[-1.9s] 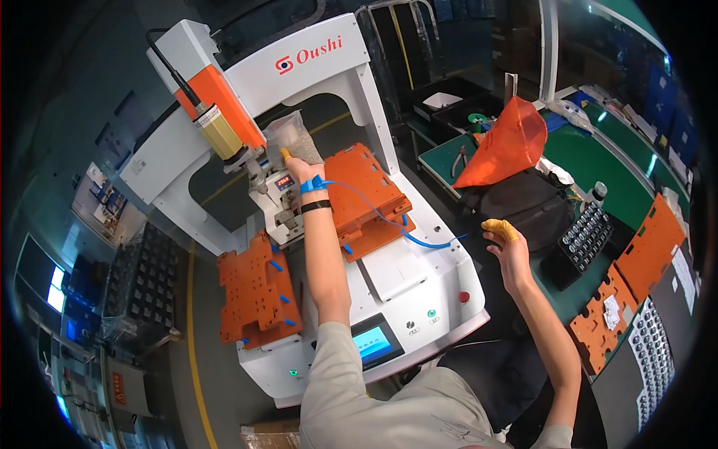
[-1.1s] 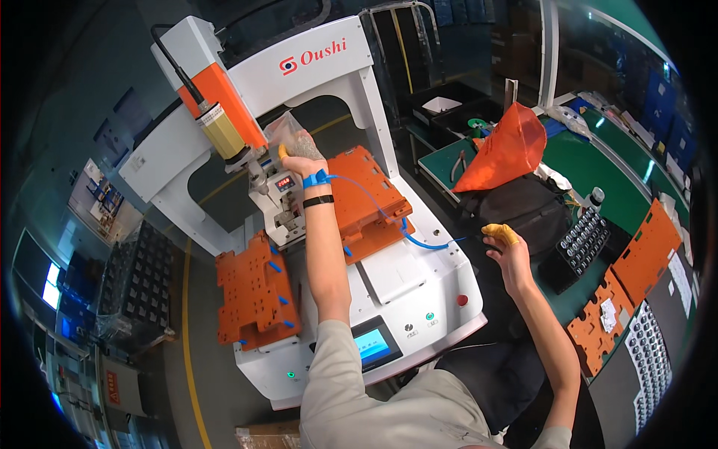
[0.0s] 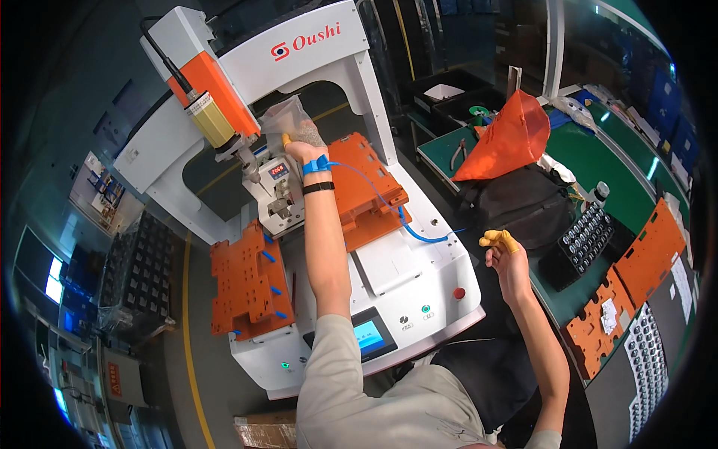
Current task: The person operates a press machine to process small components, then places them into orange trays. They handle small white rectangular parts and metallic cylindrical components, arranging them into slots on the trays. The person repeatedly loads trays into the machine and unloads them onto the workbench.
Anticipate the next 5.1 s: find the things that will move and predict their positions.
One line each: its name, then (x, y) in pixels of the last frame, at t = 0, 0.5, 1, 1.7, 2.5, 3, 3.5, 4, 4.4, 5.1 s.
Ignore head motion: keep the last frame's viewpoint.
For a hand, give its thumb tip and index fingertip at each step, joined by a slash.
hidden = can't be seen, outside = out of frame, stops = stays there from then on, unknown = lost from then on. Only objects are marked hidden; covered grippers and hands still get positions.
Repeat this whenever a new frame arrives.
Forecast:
clear plastic bag of screws: (289, 122) (285, 122) (287, 119) (289, 118) (286, 119) (284, 120) (282, 120) (294, 125) (305, 130) (325, 132)
left hand: (281, 132)/(287, 119) (275, 132)/(283, 119) (276, 128)/(280, 113) (284, 122)/(288, 110) (269, 130)/(279, 111) (273, 135)/(277, 116) (269, 129)/(277, 115) (291, 128)/(296, 119) (300, 133)/(301, 127) (321, 137)/(321, 133)

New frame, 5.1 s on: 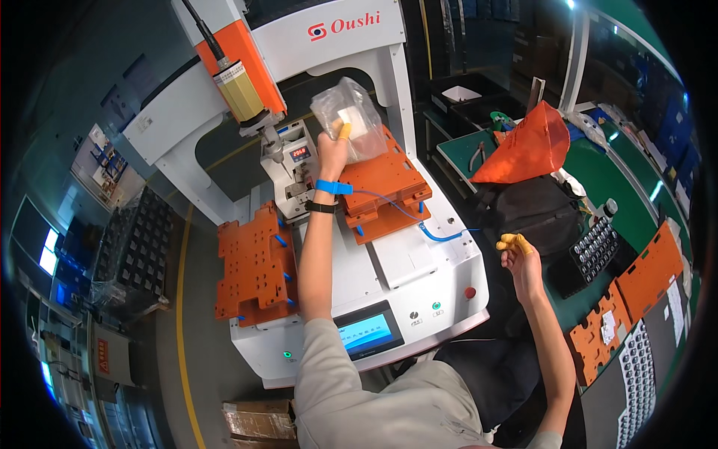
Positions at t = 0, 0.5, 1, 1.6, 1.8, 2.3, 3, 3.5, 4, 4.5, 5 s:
clear plastic bag of screws: (350, 119) (373, 127) (372, 128) (381, 117) (382, 120) (381, 139) (519, 236) (544, 246) (550, 251) stops
left hand: (346, 124)/(346, 120) (367, 135)/(365, 134) (365, 124)/(361, 118) (361, 124)/(362, 123) (362, 129)/(360, 132) (374, 156)/(371, 156) (475, 255)/(481, 240) (510, 262)/(510, 254) (523, 266)/(524, 259) (530, 266)/(526, 261) (533, 267)/(527, 261)
right hand: (521, 236)/(505, 238) (522, 240)/(507, 241) (525, 242)/(509, 244) (527, 244)/(511, 244) (525, 245)/(509, 246) (523, 248)/(507, 249) (514, 278)/(535, 233) (539, 258)/(536, 238) (550, 260)/(542, 243) stops

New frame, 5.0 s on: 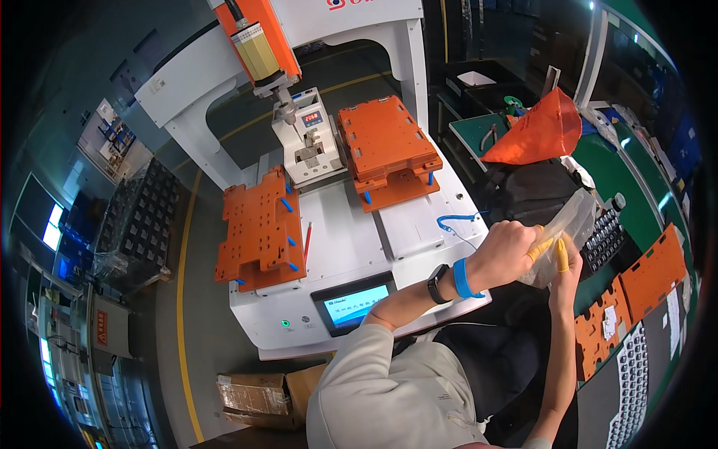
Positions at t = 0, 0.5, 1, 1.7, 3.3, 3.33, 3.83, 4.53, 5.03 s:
clear plastic bag of screws: (560, 236) (558, 240) (561, 256) (558, 248) (550, 259) (550, 260) (548, 244) (537, 248) (575, 266)
left hand: (541, 245)/(535, 239) (537, 241)/(530, 239) (485, 256)/(486, 234) (303, 154)/(299, 152) (338, 209)/(340, 204) (339, 208)/(341, 204) (336, 220)/(336, 218) (409, 302)/(408, 287) (452, 321)/(445, 286)
right hand: (559, 245)/(550, 229) (558, 248)/(554, 238) (571, 261)/(570, 257) (569, 253)/(568, 248) (559, 265)/(560, 261) (559, 265)/(560, 262) (563, 254)/(561, 248) (552, 257)/(550, 246) (586, 274)/(582, 269)

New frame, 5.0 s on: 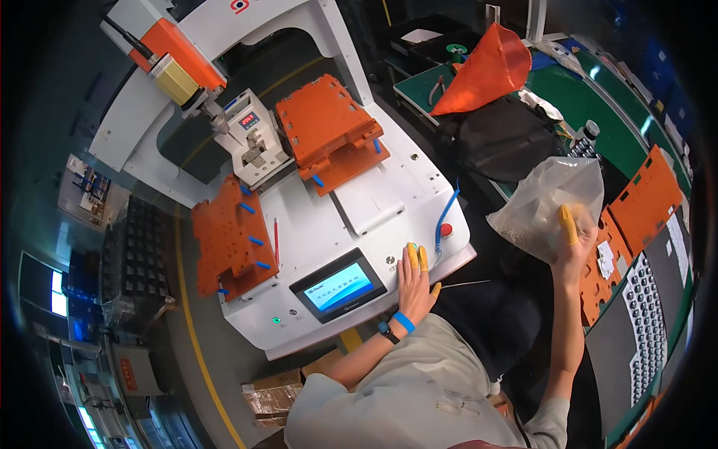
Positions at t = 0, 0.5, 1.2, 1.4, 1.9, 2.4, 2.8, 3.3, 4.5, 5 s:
clear plastic bag of screws: (549, 208) (537, 202) (527, 225) (530, 229) (570, 218) (553, 69) (527, 82) (526, 96) stops
left hand: (438, 283)/(421, 250) (438, 283)/(419, 252) (490, 274)/(473, 222) (512, 260)/(514, 244) (531, 218)/(538, 210) (538, 77)/(534, 77) (512, 85)/(508, 83) (555, 120)/(545, 107) (260, 127)/(257, 128) (282, 135)/(280, 144)
right hand: (563, 215)/(559, 209) (551, 207)/(545, 203) (545, 230)/(542, 225) (542, 233)/(536, 230) (575, 238)/(575, 222) (612, 286)/(616, 272) (609, 325)/(611, 316) (602, 316)/(604, 302) (502, 232)/(494, 229) (502, 234)/(494, 230)

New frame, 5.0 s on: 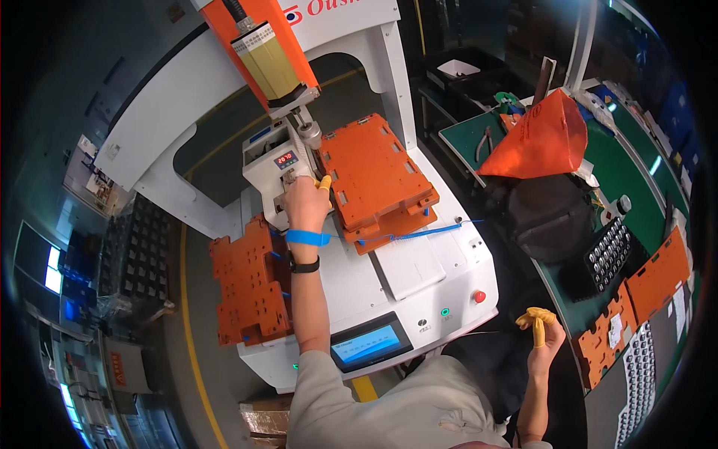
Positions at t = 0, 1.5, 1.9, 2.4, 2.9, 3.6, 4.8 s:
left hand: (322, 180)/(318, 189) (360, 340)/(317, 347) (439, 324)/(390, 309) (516, 331)/(489, 295) (508, 324)/(485, 292) (533, 344)/(537, 317) (603, 341)/(615, 332)
right hand: (537, 318)/(530, 311) (532, 348)/(524, 341) (529, 353)/(521, 345) (540, 351)/(534, 344) (536, 344)/(529, 338) (544, 365)/(540, 358) (583, 399)/(590, 392)

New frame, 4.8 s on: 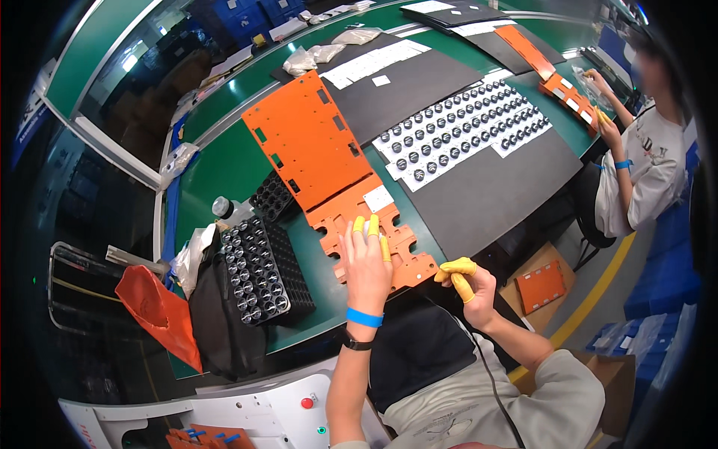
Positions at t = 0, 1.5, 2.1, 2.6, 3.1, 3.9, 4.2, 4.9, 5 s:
stack of small white plates: (366, 232) (369, 226) (367, 232) (369, 229) (363, 237) (364, 266) (346, 269) (392, 221) (386, 220)
left hand: (379, 241)/(370, 220) (372, 241)/(373, 214) (377, 245)/(372, 226) (366, 247)/(372, 225) (374, 249)/(370, 233) (353, 264)/(344, 238) (339, 271)/(322, 247) (392, 228)/(372, 199) (385, 231)/(365, 200)
right hand: (451, 276)/(442, 268) (465, 314)/(456, 309) (451, 325)/(442, 323) (438, 333)/(430, 330) (431, 339)/(425, 331) (414, 267)/(415, 246) (364, 273)/(362, 268) (400, 229)/(391, 217) (393, 228)/(390, 214)

